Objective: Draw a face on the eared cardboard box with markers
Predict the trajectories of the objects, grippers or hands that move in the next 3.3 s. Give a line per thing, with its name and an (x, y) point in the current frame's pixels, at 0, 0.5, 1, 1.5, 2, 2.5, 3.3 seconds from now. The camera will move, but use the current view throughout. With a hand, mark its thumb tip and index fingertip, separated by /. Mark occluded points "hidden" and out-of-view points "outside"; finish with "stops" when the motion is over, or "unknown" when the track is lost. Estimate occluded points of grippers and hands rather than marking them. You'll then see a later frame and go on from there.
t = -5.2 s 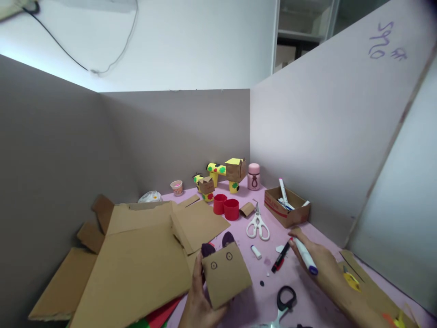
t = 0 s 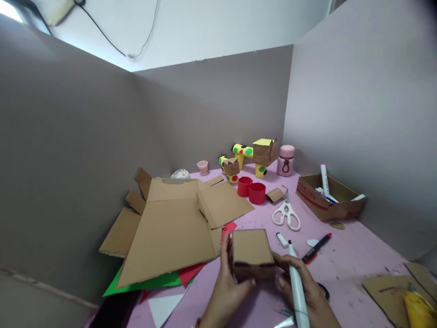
eared cardboard box with drawn eyes: (253, 253) (253, 253) (259, 267) (256, 272) (241, 263) (247, 261) (238, 251)
white marker with dark purple end: (297, 288) (295, 295) (305, 297) (306, 295) (319, 274) (323, 264) (321, 254)
left hand: (253, 279)/(227, 234) (251, 285)/(231, 231) (256, 289)/(234, 236) (270, 314)/(232, 241) (252, 282)/(226, 242) (251, 288)/(228, 242) (245, 258)/(225, 232)
right hand: (280, 275)/(278, 262) (275, 281)/(276, 261) (284, 281)/(286, 259) (287, 283)/(286, 259) (304, 254)/(302, 245) (319, 256)/(313, 242) (342, 257)/(321, 235)

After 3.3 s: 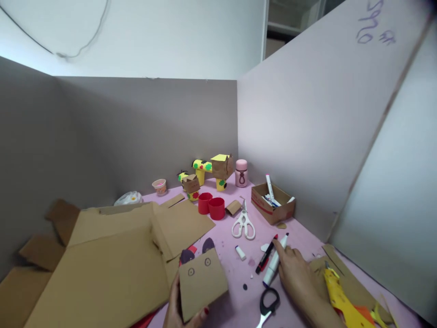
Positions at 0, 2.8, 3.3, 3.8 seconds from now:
white marker with dark purple end: (275, 261) (266, 261) stops
white marker with pale cap: hidden (269, 188) (263, 193) (262, 195)
right hand: (289, 260)/(273, 243) (264, 183)/(265, 180) (262, 194)/(263, 190) (268, 244)/(266, 238)

